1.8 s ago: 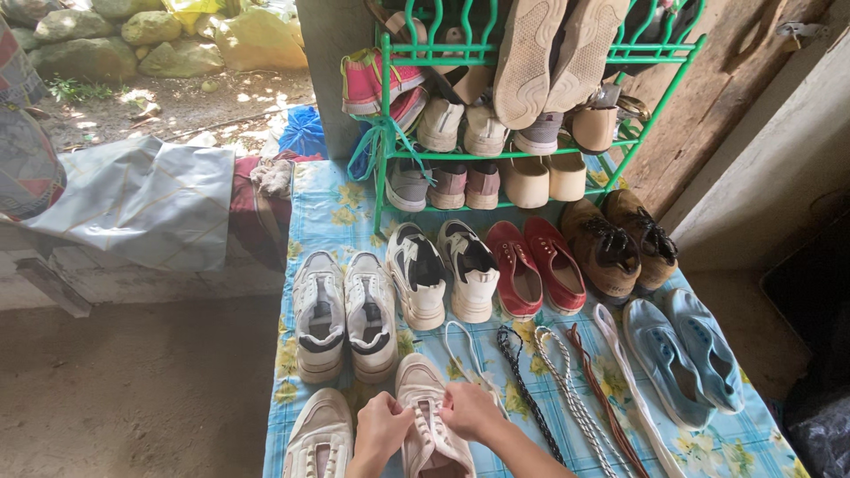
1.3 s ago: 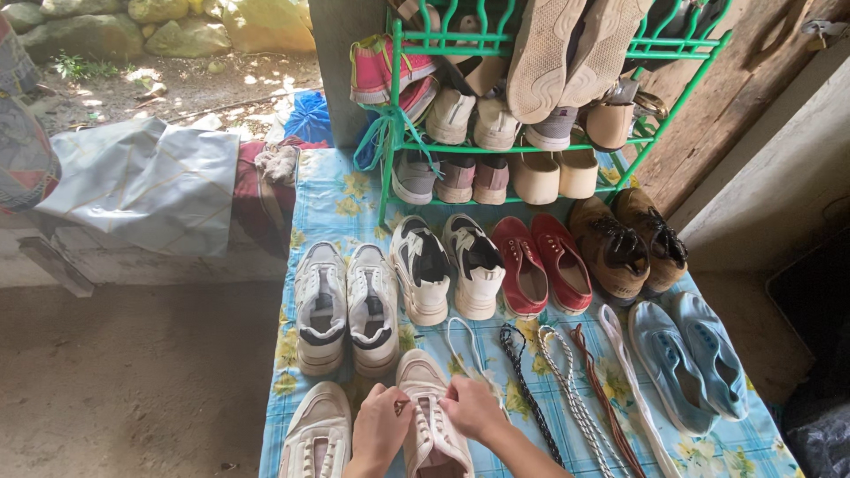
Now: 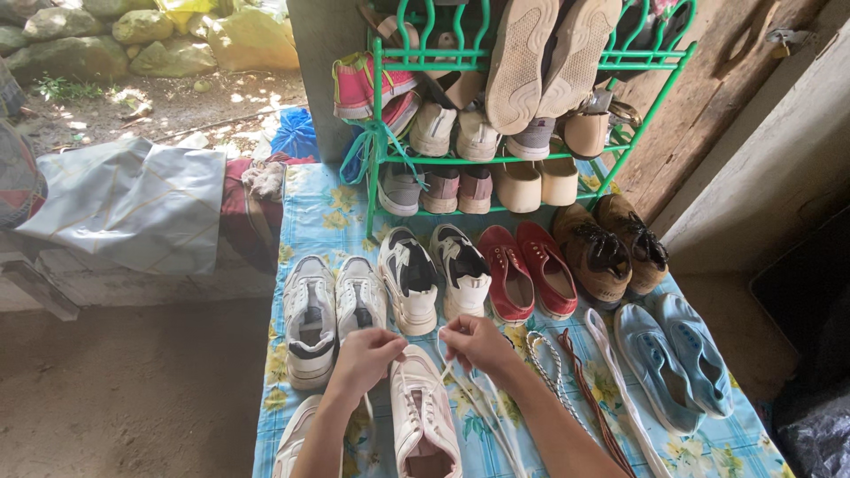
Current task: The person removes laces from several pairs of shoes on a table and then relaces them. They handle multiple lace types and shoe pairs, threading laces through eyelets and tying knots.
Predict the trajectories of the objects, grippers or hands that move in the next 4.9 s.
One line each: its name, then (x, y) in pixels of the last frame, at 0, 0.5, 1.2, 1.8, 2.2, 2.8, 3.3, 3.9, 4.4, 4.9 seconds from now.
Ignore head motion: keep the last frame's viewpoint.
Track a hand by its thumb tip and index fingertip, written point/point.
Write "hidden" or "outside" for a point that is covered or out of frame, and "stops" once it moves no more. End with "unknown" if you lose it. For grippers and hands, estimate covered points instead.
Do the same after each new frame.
white shoelace: (425, 378) (419, 352) (424, 345) (418, 413) (420, 415) (417, 413) (420, 413) (417, 415) (424, 418) (425, 415)
left hand: (401, 341)/(402, 344) (399, 295)/(405, 295) (372, 288)/(394, 288) (396, 404)/(395, 401) (396, 407)/(394, 412) (400, 411)/(396, 416) (401, 410)/(395, 416) (403, 425)/(392, 433) (401, 446)/(391, 451) (398, 455)/(392, 456)
right hand: (442, 333)/(444, 339) (428, 301)/(427, 305) (423, 304)/(416, 316) (425, 406)/(425, 413) (432, 414)/(423, 393) (419, 391)/(416, 384) (418, 377)/(424, 372) (416, 380)/(424, 375) (432, 380)/(438, 374) (451, 417)/(453, 413)

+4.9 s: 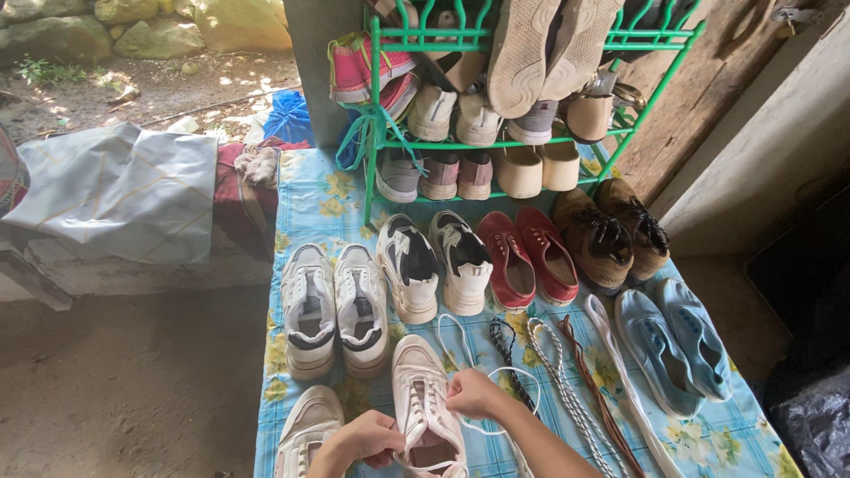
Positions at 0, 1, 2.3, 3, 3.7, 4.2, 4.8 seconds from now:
white shoelace: (428, 405) (428, 371) (430, 278) (428, 247) (436, 244) (439, 244) (433, 277)
left hand: (402, 445)/(395, 446) (421, 336)/(428, 347) (428, 159)/(430, 182) (416, 135)/(408, 112) (432, 124)/(432, 122) (435, 137)/(434, 128) (410, 152)/(418, 156)
right hand: (453, 407)/(456, 403) (438, 326)/(439, 351) (467, 170)/(450, 188) (458, 133)/(448, 133) (455, 121)/(443, 120) (451, 122)/(441, 123) (458, 113)/(454, 118)

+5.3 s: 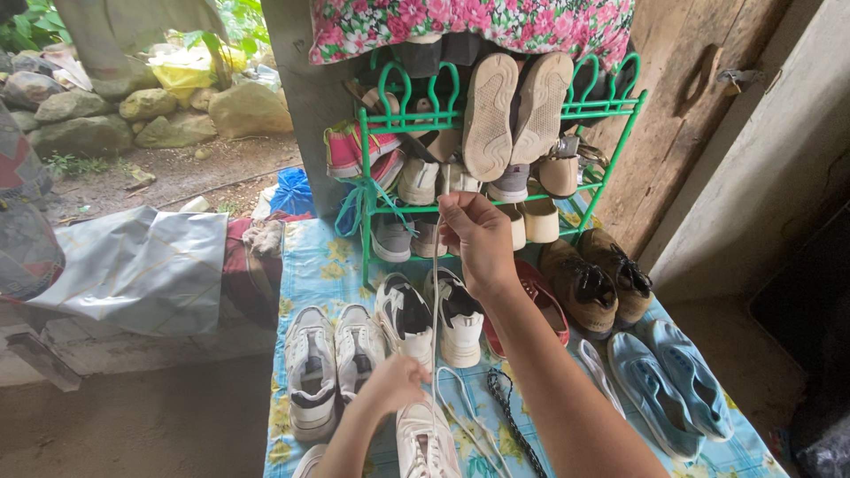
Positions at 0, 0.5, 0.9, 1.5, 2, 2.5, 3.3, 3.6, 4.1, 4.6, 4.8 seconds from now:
cream sneaker: (425, 443) (425, 443) (425, 443) (425, 443) (443, 437) (442, 445) (448, 451) (446, 450) (442, 464) stops
white shoelace: (434, 325) (429, 327) (433, 338) (451, 425) (441, 437) (439, 451) (448, 445) (447, 447) (440, 452) stops
left hand: (421, 396)/(425, 383) (436, 438)/(432, 430) (437, 439)/(434, 433) (422, 426)/(419, 418) (436, 442)/(415, 418) (425, 449)/(416, 447) (432, 424)/(431, 425) (437, 437)/(429, 426) (419, 445)/(404, 444) (415, 461)/(408, 466) (414, 458)/(408, 467)
right hand: (446, 200)/(444, 204) (455, 206)/(452, 212) (454, 218)/(450, 224) (457, 318)/(457, 317) (447, 458)/(463, 454) (451, 453)/(462, 455) (453, 455)/(465, 457) (455, 456)/(467, 459) (456, 453)/(466, 457) stops

